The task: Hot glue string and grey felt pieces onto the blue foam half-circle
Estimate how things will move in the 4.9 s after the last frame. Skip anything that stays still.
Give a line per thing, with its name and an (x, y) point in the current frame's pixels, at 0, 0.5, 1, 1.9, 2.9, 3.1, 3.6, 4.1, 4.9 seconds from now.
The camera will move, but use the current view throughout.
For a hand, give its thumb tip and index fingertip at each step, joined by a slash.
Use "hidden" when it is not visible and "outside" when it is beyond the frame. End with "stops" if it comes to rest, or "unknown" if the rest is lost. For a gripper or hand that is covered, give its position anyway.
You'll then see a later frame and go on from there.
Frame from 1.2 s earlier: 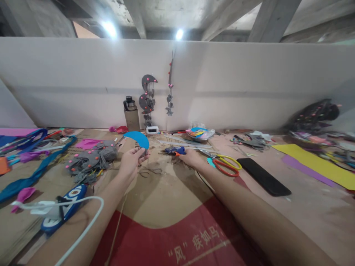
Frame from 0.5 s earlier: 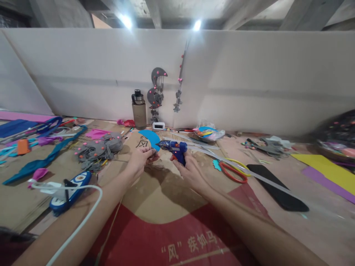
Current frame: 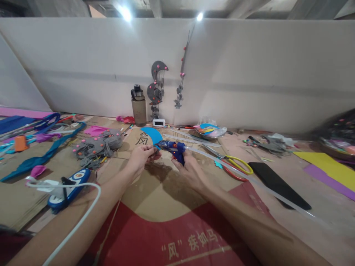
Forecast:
blue foam crescent with string and grey felt: (154, 134) (154, 135) (153, 134) (144, 128) (148, 128) (150, 128) stops
blue hot glue gun: (177, 149) (175, 151) (176, 151) (182, 146) (189, 154) stops
left hand: (160, 147)/(157, 151) (160, 148)/(157, 151) (158, 147)/(157, 149) (150, 140)/(149, 141) (154, 140)/(153, 142) stops
right hand: (175, 158)/(174, 154) (173, 160)/(173, 155) (174, 160)/(173, 153) (178, 155)/(178, 152) (159, 140)/(160, 143) stops

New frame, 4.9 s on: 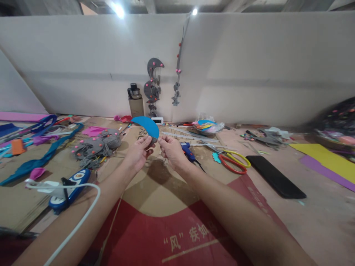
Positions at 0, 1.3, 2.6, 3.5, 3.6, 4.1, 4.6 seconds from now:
blue foam crescent with string and grey felt: (148, 125) (163, 133) (163, 133) (164, 132) (163, 133) (147, 135) (145, 133)
left hand: (152, 137)/(152, 138) (155, 142)/(154, 144) (152, 138)/(151, 139) (153, 139)/(153, 141) (153, 140)/(151, 142) (158, 145)/(155, 149) (157, 143)/(153, 144)

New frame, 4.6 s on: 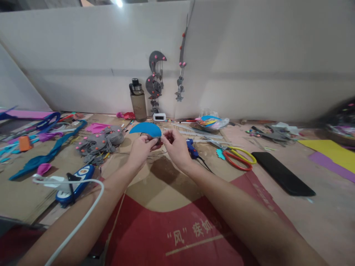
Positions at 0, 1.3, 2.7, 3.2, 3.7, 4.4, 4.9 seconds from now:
blue foam crescent with string and grey felt: (148, 129) (148, 126) (154, 129) (166, 130) (159, 129) (154, 130) (161, 133)
left hand: (160, 139)/(155, 140) (155, 135)/(153, 139) (162, 140)/(157, 139) (158, 137)/(156, 138) (149, 132)/(148, 135) (146, 134)/(145, 136) (151, 136)/(150, 138)
right hand: (163, 137)/(164, 136) (163, 135)/(163, 136) (162, 137)/(161, 139) (162, 139)/(157, 139) (159, 140)/(160, 142) (159, 143)/(162, 149) (172, 150)/(177, 149)

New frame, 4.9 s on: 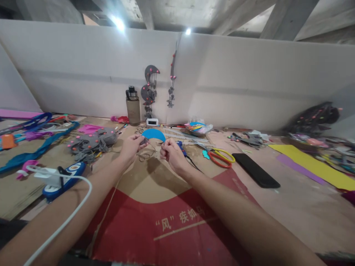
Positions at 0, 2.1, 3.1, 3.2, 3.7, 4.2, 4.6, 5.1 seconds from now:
blue hot glue gun: (181, 147) (166, 138) stops

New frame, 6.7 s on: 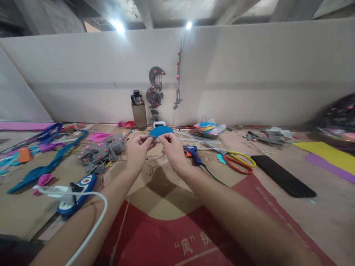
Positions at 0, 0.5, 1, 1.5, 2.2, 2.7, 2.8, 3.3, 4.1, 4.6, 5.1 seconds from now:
blue foam crescent with string and grey felt: (161, 131) (164, 131) (165, 130) (165, 132) (148, 127) (152, 128) (151, 129) (142, 130) (130, 129) (135, 130) (142, 133)
left hand: (154, 137)/(153, 137) (154, 136)/(153, 138) (153, 138)/(153, 138) (154, 137)/(151, 138) (156, 140)/(156, 139) (158, 140)/(158, 140) (158, 140)/(157, 143) (152, 138)/(147, 139) (141, 135)/(137, 138) (146, 137)/(143, 139) (153, 140)/(151, 141)
right hand: (161, 136)/(160, 139) (162, 137)/(160, 139) (161, 137)/(160, 139) (161, 137)/(160, 142) (162, 138)/(162, 136) (163, 137)/(163, 141) (162, 138)/(162, 141) (162, 140)/(165, 135) (158, 145)/(159, 147) (162, 143)/(164, 152) unknown

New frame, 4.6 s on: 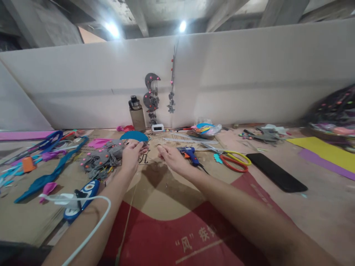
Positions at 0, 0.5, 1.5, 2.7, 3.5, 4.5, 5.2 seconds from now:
blue foam crescent with string and grey felt: (135, 136) (142, 138) (143, 136) (144, 137) (141, 135) (145, 134) (148, 135)
blue hot glue gun: (190, 153) (185, 150) (173, 143) (173, 145) (176, 143) (186, 151) (186, 151)
left hand: (145, 141)/(143, 144) (152, 145)/(150, 145) (152, 146)/(151, 147) (153, 145)/(151, 147) (151, 143)/(149, 146) (152, 144)/(151, 145) (156, 145)/(155, 147)

